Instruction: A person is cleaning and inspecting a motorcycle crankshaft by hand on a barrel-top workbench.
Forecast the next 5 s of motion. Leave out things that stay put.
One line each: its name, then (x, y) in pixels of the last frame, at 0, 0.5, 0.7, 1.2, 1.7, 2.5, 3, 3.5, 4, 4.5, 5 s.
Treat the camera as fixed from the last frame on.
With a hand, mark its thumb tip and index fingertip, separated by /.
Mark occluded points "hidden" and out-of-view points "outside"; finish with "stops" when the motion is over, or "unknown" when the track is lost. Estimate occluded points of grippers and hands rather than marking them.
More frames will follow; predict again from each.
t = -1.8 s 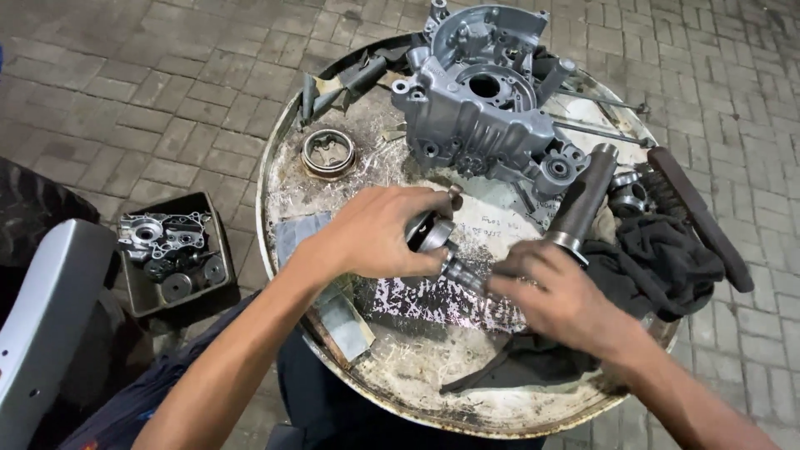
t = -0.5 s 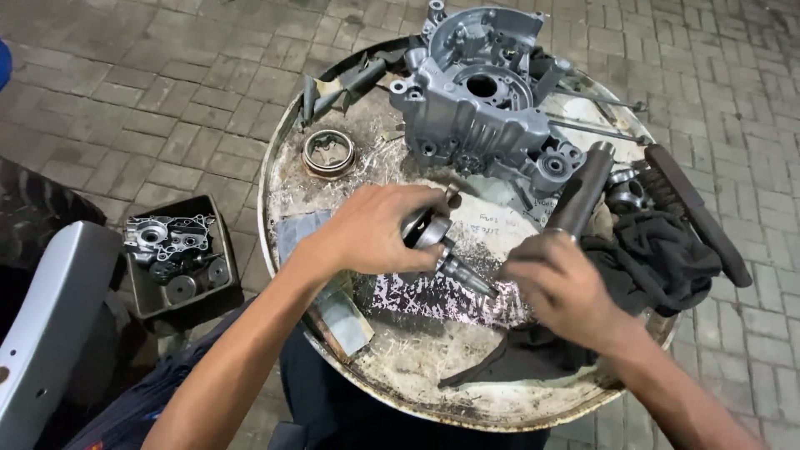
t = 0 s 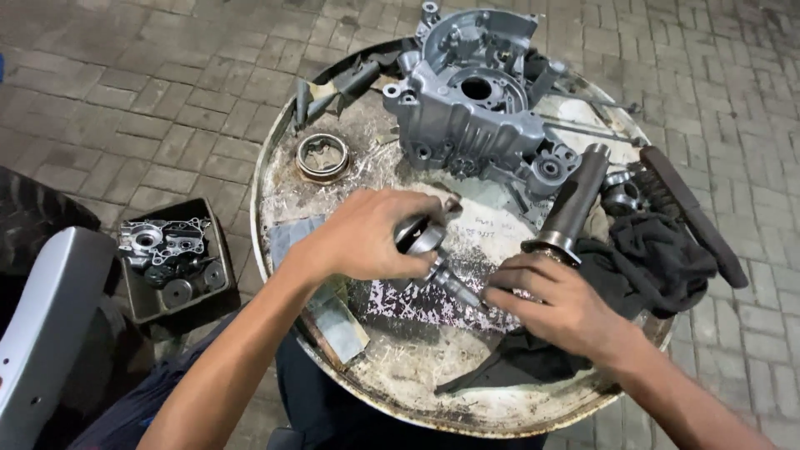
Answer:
steel crankshaft with connecting rod: (426, 241) (427, 240) (427, 238) (426, 241) (427, 240) (424, 242) (415, 257) (412, 264) stops
small dark piece of sandpaper: (489, 292) (488, 282) (485, 282) (490, 282) (485, 282) (456, 307) (516, 240) (473, 305) (474, 294) stops
left hand: (434, 266)/(442, 212) (437, 264)/(443, 211) (436, 264)/(442, 212) (436, 262)/(440, 208) (437, 258)/(439, 207) (429, 260)/(436, 231) (423, 296)/(428, 237) (412, 307)/(424, 241) (405, 315)/(419, 251) (409, 309)/(417, 251) (404, 314)/(421, 248)
right hand: (505, 305)/(489, 298) (508, 300)/(488, 295) (510, 303)/(484, 292) (512, 298)/(485, 294) (506, 299)/(483, 292) (461, 334)/(451, 326) (533, 243)/(521, 239) (494, 322)/(471, 318) (489, 308)/(467, 307) (489, 298)/(473, 302) (499, 292)/(472, 304)

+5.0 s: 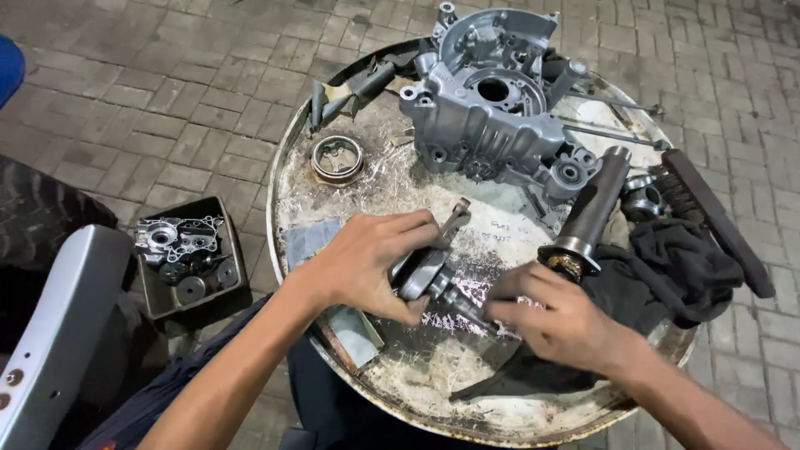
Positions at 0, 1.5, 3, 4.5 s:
small dark piece of sandpaper: (489, 302) (493, 297) (481, 314) (465, 337)
left hand: (422, 323)/(438, 254) (429, 305)/(437, 246) (432, 308)/(443, 242) (429, 302)/(444, 246)
right hand: (517, 300)/(489, 312) (510, 325)/(499, 315) (506, 324)/(487, 331) (474, 365)/(465, 357)

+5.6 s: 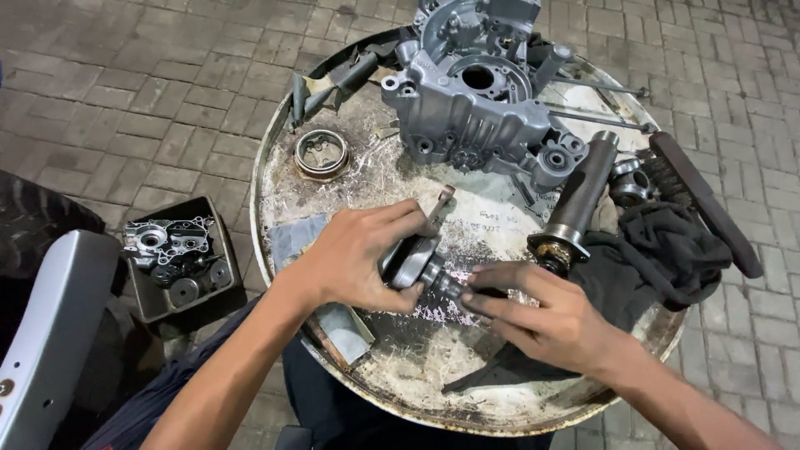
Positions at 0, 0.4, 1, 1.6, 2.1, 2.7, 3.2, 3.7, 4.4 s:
steel crankshaft with connecting rod: (415, 262) (413, 267) (411, 270) (406, 272) (407, 274) (413, 268) (410, 272) (417, 238) (414, 242)
small dark piece of sandpaper: (469, 288) (504, 261) (476, 304) (469, 317) (467, 327) (467, 323) (460, 313) (473, 230) (481, 261)
left hand: (421, 296)/(425, 243) (413, 307)/(421, 252) (410, 300)/(419, 256) (389, 321)/(418, 260) (401, 319)/(419, 261) (414, 311)/(422, 251) (414, 323)/(421, 251) (424, 269)/(426, 218) (421, 258)/(424, 221)
right hand: (490, 306)/(471, 300) (518, 271)/(509, 264) (494, 305)/(482, 311) (491, 313)/(470, 322) (482, 327)/(468, 331) (472, 336)/(461, 332) (478, 328)/(463, 332) (491, 225)/(477, 230) (497, 269)/(483, 271)

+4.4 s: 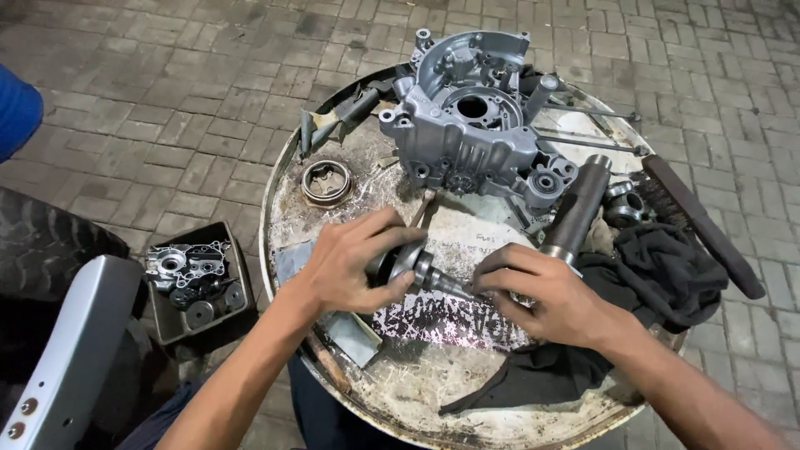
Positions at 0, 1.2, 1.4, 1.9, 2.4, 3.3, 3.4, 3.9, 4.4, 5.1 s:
small dark piece of sandpaper: (474, 283) (459, 284) (458, 296) (455, 289) (451, 294) (453, 281) (453, 294) (461, 296) (452, 313) (472, 287)
left hand: (413, 280)/(418, 245) (413, 298)/(426, 247) stops
right hand: (490, 290)/(476, 292) (482, 279)/(458, 290) (480, 296)/(460, 303) (479, 295)/(447, 298) (476, 300)/(442, 302) (478, 284)/(451, 283) (475, 298)/(451, 304) (476, 309)/(460, 310) (469, 319)/(449, 324) (492, 293)/(470, 295)

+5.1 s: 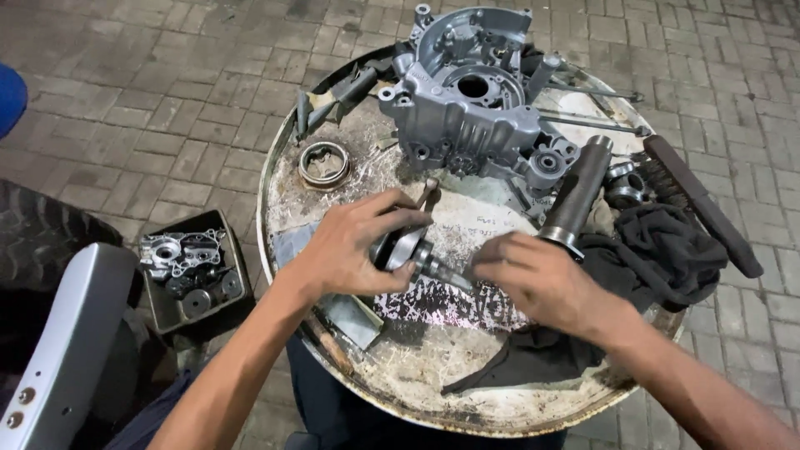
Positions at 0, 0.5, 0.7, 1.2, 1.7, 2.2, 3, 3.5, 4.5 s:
small dark piece of sandpaper: (472, 267) (472, 267) (460, 285) (458, 295) (464, 292) (468, 275) (469, 265) (467, 267) (465, 275)
left hand: (415, 278)/(423, 229) (412, 277)/(422, 228) (414, 281)/(425, 229) (412, 280)/(423, 227) (412, 283)/(424, 229) (414, 280)/(424, 228) (418, 276)/(425, 226) (417, 279)/(425, 228) (414, 296)/(421, 231)
right hand: (492, 273)/(471, 275) (493, 273)/(473, 278) (486, 289)/(460, 296) (475, 298)/(451, 311) (486, 296)/(460, 305) (489, 281)/(463, 284) (494, 273)/(467, 277) (486, 275)/(470, 277) (483, 278)/(467, 278)

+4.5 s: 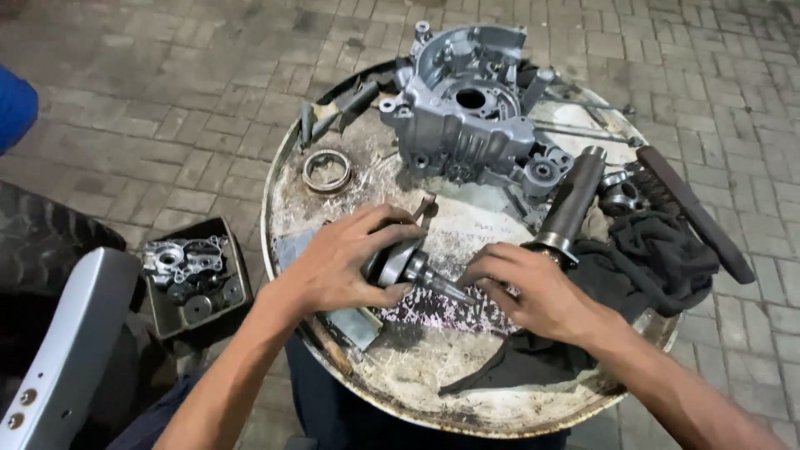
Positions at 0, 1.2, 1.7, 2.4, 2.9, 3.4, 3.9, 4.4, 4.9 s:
steel crankshaft with connecting rod: (400, 262) (389, 289) (397, 273) stops
small dark piece of sandpaper: (464, 280) (443, 318) (448, 285) (451, 286) (452, 284) (452, 294) (453, 295) (490, 259) (455, 284)
left hand: (412, 298)/(421, 236) (396, 331)/(405, 254) (399, 326)/(419, 236) (396, 324)/(422, 240) (392, 328)/(423, 243) (393, 328)/(424, 242) (396, 327)/(425, 242) (406, 326)/(416, 241) (409, 329)/(415, 240)
right hand: (481, 283)/(465, 282) (463, 329)/(442, 338) (477, 281)/(447, 295) (478, 279)/(448, 296) (475, 285)/(453, 290) (486, 287)/(446, 313) (472, 288)/(450, 317) (494, 271)/(480, 254) (476, 298)/(448, 300)

